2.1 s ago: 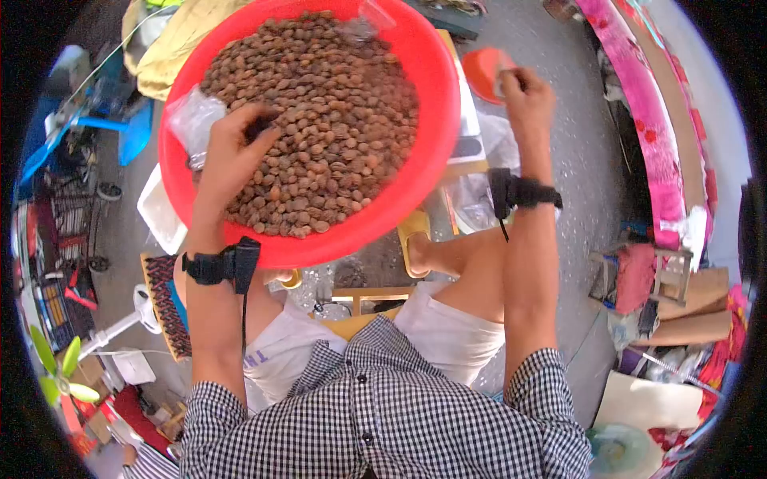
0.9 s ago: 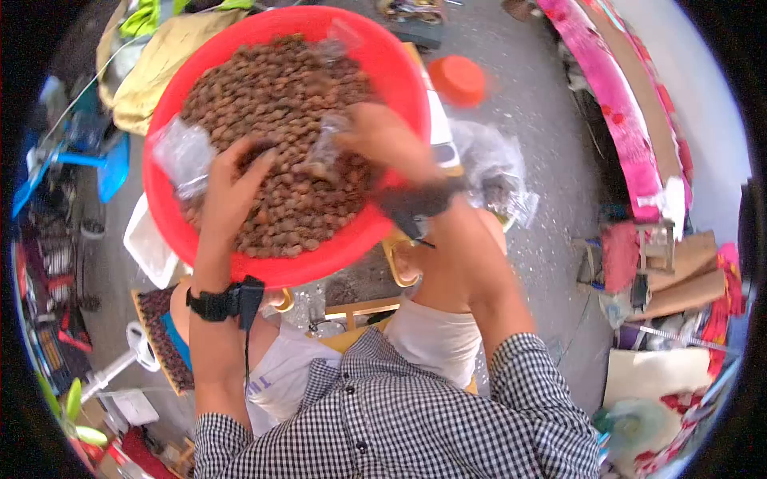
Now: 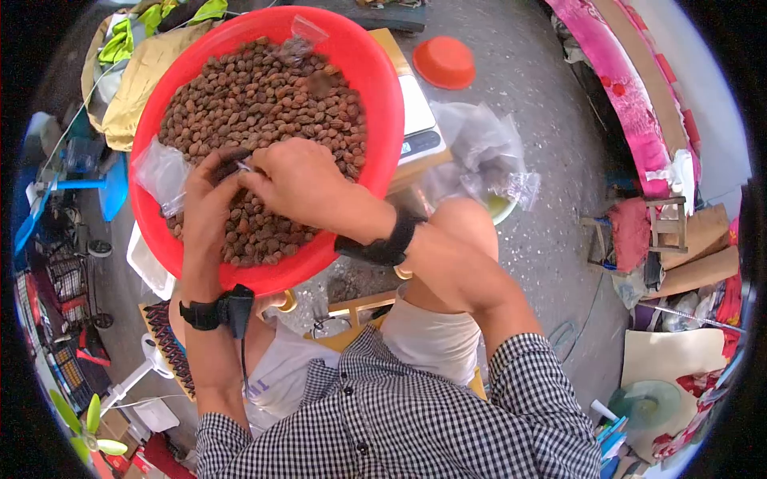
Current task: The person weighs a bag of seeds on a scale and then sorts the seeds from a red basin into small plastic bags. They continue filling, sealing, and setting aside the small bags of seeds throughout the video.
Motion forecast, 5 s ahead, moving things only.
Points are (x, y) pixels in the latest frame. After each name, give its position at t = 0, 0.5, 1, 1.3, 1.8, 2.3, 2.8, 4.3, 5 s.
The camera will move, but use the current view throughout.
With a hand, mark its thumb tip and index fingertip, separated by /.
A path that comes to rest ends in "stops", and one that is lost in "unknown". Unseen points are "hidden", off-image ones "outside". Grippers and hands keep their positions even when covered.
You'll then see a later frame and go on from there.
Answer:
small clear zip bag of seeds: (243, 168) (252, 174) (256, 186) (259, 180) (259, 185) (269, 186) (277, 181) (249, 179) (258, 195)
left hand: (243, 172)/(244, 149) (246, 178)/(249, 156) (243, 185)/(244, 159) (237, 193)/(246, 162) (237, 186)/(238, 164) (245, 181)/(244, 173) (253, 182)/(253, 157) (236, 191)/(239, 172) (226, 181)/(234, 168)
right hand: (252, 181)/(267, 176) (263, 176)/(276, 175) (257, 177)/(270, 187) (270, 152)/(284, 147) (307, 153)/(313, 150) (322, 181)/(322, 178) (309, 161)/(311, 153) (272, 182)/(277, 173) (464, 59)/(447, 67)

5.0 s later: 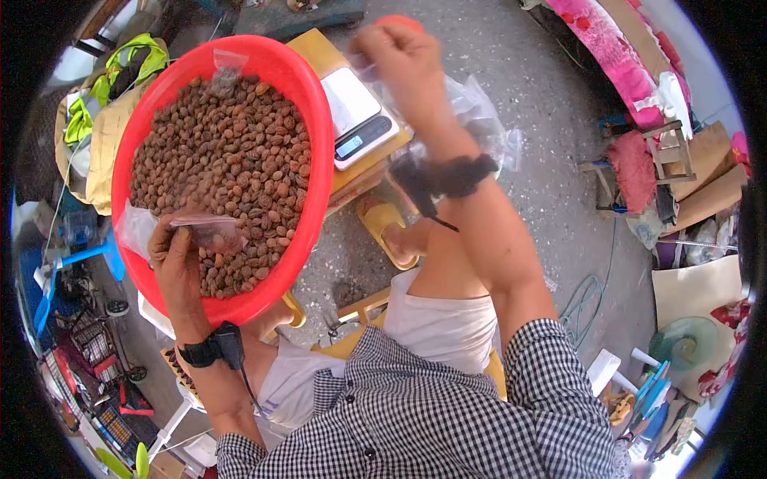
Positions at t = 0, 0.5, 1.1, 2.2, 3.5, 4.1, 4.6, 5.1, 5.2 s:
small clear zip bag of seeds: (213, 232) (212, 229) (231, 232) (232, 236) (374, 81) (345, 102) stops
left hand: (181, 228)/(186, 214) (177, 224)/(183, 211) (195, 229)/(201, 218) (195, 233)/(203, 220) (192, 221)/(191, 194) (177, 220)/(181, 195) (169, 222)/(171, 197) (167, 231)/(168, 205) (166, 232)/(166, 206)
right hand: (363, 33)/(352, 48) (398, 74)/(399, 80) (367, 75)/(372, 74) (388, 120)/(394, 116) (390, 60)/(383, 72) (408, 49)/(406, 55) (419, 43)/(415, 51) (399, 49)/(401, 61) (394, 52)/(394, 69)

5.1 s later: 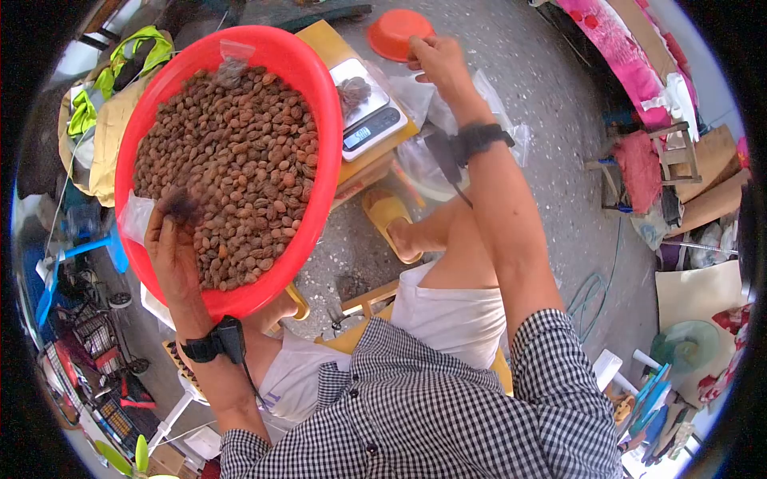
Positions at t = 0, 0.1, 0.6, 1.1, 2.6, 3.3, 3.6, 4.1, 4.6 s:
small clear zip bag of seeds: (352, 93) (352, 93) (365, 96) (333, 42) (245, 74) stops
left hand: (170, 220)/(171, 194) (169, 221)/(170, 195) (166, 211)/(172, 189) (121, 230)/(125, 213) (137, 241)/(139, 227) (173, 272)/(171, 247) (192, 274)/(191, 248) (236, 301)/(234, 272) (352, 303)/(348, 269)
right hand: (408, 41)/(409, 53) (402, 43)/(402, 61) (365, 83)/(378, 91) (358, 12)/(354, 20) outside (219, 413)/(212, 385) outside/(293, 454) outside (652, 433)/(659, 410)

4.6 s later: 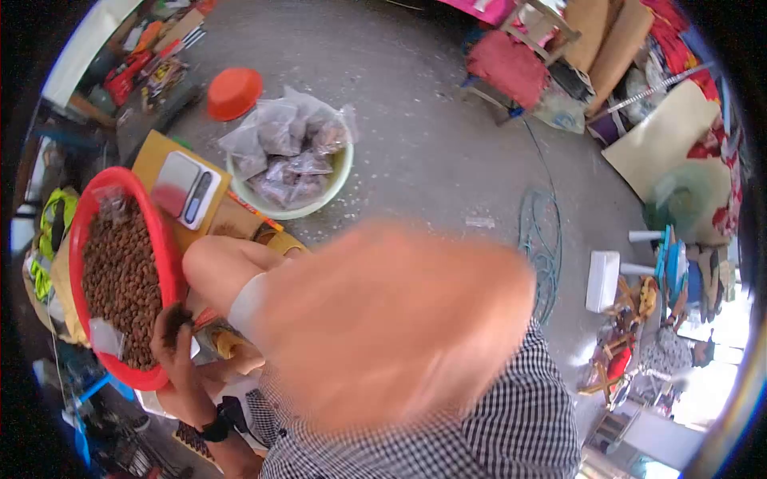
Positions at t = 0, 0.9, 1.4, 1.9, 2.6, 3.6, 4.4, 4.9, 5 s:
left hand: (186, 326)/(177, 305) (202, 349)/(187, 327) (257, 295)/(230, 255) (303, 265)/(282, 232) (275, 275)/(298, 262) (299, 254)/(279, 213) (135, 370)/(129, 366) (134, 377)/(126, 374) (131, 382)/(122, 382)
right hand: (383, 429)/(331, 374) (441, 136)/(383, 137) (476, 109)/(467, 114) (477, 75)/(500, 66) (481, 65)/(495, 67) (357, 159)/(364, 167) (87, 325)/(94, 321) (92, 342)/(93, 336) (91, 350)/(91, 344)

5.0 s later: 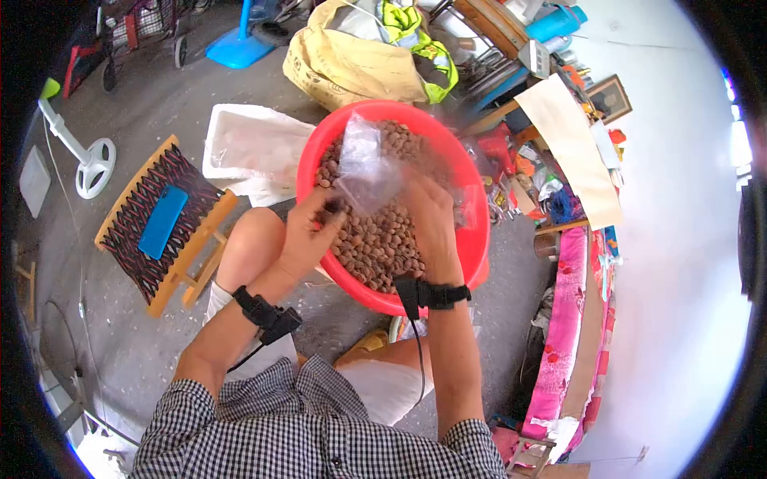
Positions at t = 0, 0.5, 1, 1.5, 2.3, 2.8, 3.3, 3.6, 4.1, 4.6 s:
small clear zip bag: (372, 186) (408, 278) (420, 328) (421, 357) (441, 340) (437, 305) (463, 242) (426, 211) (431, 197) (424, 207)
left hand: (342, 222)/(342, 199) (395, 244)/(393, 233) (415, 300)/(417, 296) (406, 314)/(410, 313) (375, 275)/(377, 269) (404, 243)/(406, 236) (444, 249)/(447, 237) (409, 205)/(405, 199) (413, 218)/(415, 206) (413, 222)/(422, 210)
right hand: (409, 185)/(401, 172) (432, 270)/(429, 255) (438, 309)/(439, 297) (456, 331)/(468, 304) (453, 347)/(436, 342) (448, 309)/(438, 315) (458, 232)/(447, 236) (425, 217)/(420, 228) (421, 219)/(434, 208) (416, 231)/(427, 223)

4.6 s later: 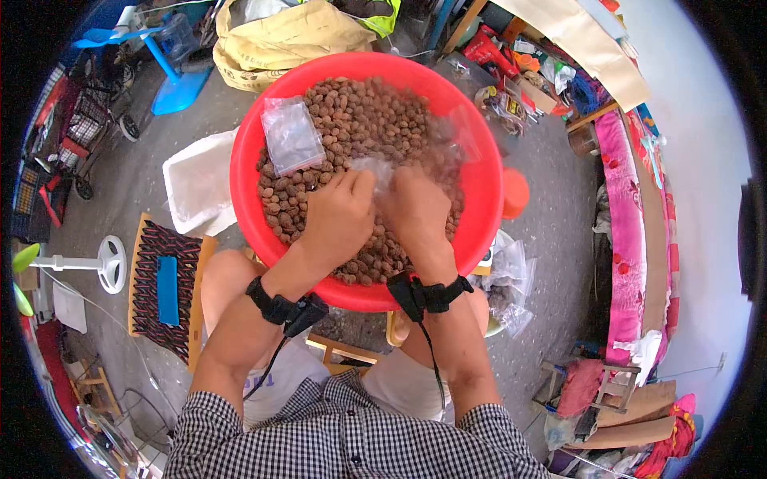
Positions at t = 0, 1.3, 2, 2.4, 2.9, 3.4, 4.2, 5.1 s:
small clear zip bag: (373, 174) (341, 165) (349, 163) (344, 161) (338, 157) (349, 160) (383, 157) (375, 159)
handful of brown seeds: hidden hidden hidden (377, 172) (384, 163) (410, 157) (416, 159) (395, 170)
left hand: (366, 198)/(367, 180) (324, 179)/(321, 171) (331, 182)/(332, 173) (325, 179)/(325, 169) (321, 174)/(313, 173) (332, 179)/(330, 172) (371, 186)/(370, 184) (362, 187)/(368, 178)
right hand: (389, 199)/(399, 184) (398, 149)/(403, 152) (359, 189)/(370, 165) (371, 185)/(374, 173) (391, 153)/(379, 147) (433, 145)/(413, 140) (449, 142)/(427, 138) (429, 152)/(411, 146)

